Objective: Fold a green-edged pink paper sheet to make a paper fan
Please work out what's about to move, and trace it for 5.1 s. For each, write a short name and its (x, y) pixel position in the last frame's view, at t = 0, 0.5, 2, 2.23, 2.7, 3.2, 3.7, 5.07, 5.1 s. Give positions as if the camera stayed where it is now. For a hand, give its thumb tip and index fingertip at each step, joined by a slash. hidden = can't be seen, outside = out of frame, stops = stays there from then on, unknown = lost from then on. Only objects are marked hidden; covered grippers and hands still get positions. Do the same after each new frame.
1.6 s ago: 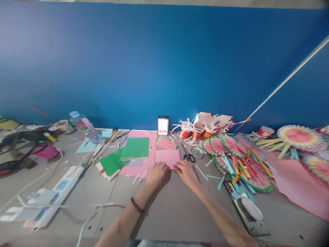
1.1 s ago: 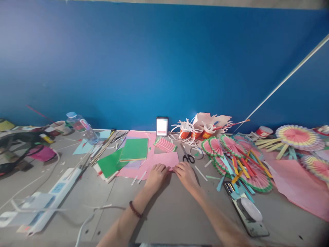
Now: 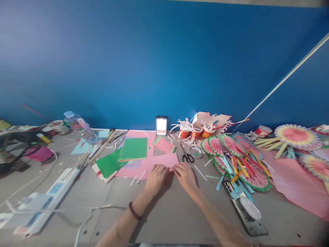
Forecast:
green-edged pink paper sheet: (166, 163) (173, 172) (171, 160) (172, 160) (172, 160) (173, 161) (173, 159) (172, 169) (172, 168)
left hand: (168, 172)/(169, 171) (171, 170)/(173, 171) (173, 147)/(175, 146) (172, 146)/(174, 147) (172, 147)/(175, 149) (172, 145)/(175, 146) (173, 146)/(174, 146) (173, 147)/(174, 152) (173, 147)/(174, 152)
right hand: (175, 168)/(171, 170) (176, 166)/(178, 166) (175, 145)/(176, 149) stops

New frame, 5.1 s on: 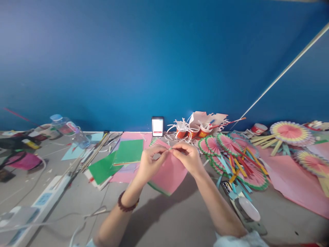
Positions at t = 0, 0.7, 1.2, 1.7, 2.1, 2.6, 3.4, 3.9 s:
left hand: (168, 151)/(170, 156) (170, 154)/(172, 157) (168, 153)/(170, 159) (169, 156)/(168, 164) (169, 155)/(162, 165) (171, 156)/(167, 165) stops

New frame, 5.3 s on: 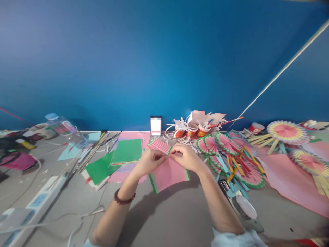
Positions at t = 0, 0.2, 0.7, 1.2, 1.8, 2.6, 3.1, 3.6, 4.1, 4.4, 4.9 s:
left hand: (166, 157)/(165, 165) (166, 156)/(168, 161) (165, 156)/(165, 161) (164, 156)/(165, 161) (164, 154)/(166, 156) (163, 154)/(165, 156) (165, 152)/(168, 146) (166, 151)/(165, 146) (166, 151)/(167, 145) (165, 149)/(165, 141) (165, 149)/(165, 142)

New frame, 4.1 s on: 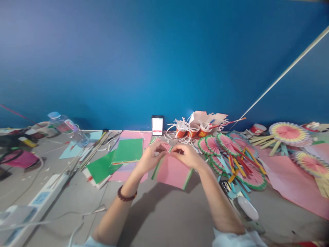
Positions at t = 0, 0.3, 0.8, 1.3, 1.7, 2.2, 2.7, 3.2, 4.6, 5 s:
green-edged pink paper sheet: (173, 169) (174, 169) (174, 169) (173, 168) (174, 167) (171, 168) (160, 147) (164, 146) (164, 166) (164, 166)
left hand: (167, 151)/(169, 145) (167, 148)/(167, 140) (167, 149)/(167, 142) (166, 150)/(169, 143) (170, 150)/(168, 149) (165, 146)/(167, 141) (175, 159)/(171, 154) (160, 154)/(164, 156) (155, 175)/(159, 177) (156, 178)/(159, 177)
right hand: (170, 153)/(171, 155) (172, 151)/(173, 154) (172, 152)/(171, 153) (169, 151)/(169, 153) (171, 150)/(171, 154) (170, 148)/(170, 150) (174, 142)/(176, 138) (175, 149)/(178, 138) (178, 172)/(174, 172) (177, 174)/(173, 175)

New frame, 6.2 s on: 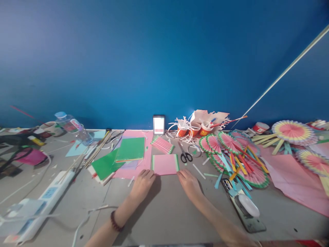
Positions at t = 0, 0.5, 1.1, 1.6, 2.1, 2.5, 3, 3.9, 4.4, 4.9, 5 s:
left hand: (153, 179)/(156, 178) (152, 185)/(158, 179) (157, 192)/(160, 177) (165, 190)/(165, 175) (158, 182)/(163, 175) (155, 173)/(156, 175) (152, 174)/(156, 175) (155, 172)/(157, 172) stops
right hand: (182, 176)/(176, 176) (183, 180)/(174, 176) (180, 185)/(173, 175) (177, 186)/(171, 175) (171, 183)/(169, 175) (174, 173)/(172, 172) (176, 172)/(174, 173) stops

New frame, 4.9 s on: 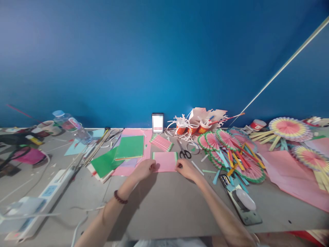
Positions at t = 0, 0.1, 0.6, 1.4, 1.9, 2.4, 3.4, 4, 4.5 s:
left hand: (155, 168)/(153, 171) (155, 167)/(154, 170) (155, 167)/(156, 170) (160, 186)/(159, 172) (160, 186)/(160, 171) (160, 186)/(161, 171) (159, 184)/(162, 171) (156, 183)/(161, 171) (153, 168)/(155, 171)
right hand: (177, 169)/(176, 170) (177, 169)/(176, 170) (177, 168)/(175, 169) (177, 180)/(171, 174) (173, 182)/(169, 172) (169, 184)/(165, 172) (168, 182)/(168, 172) stops

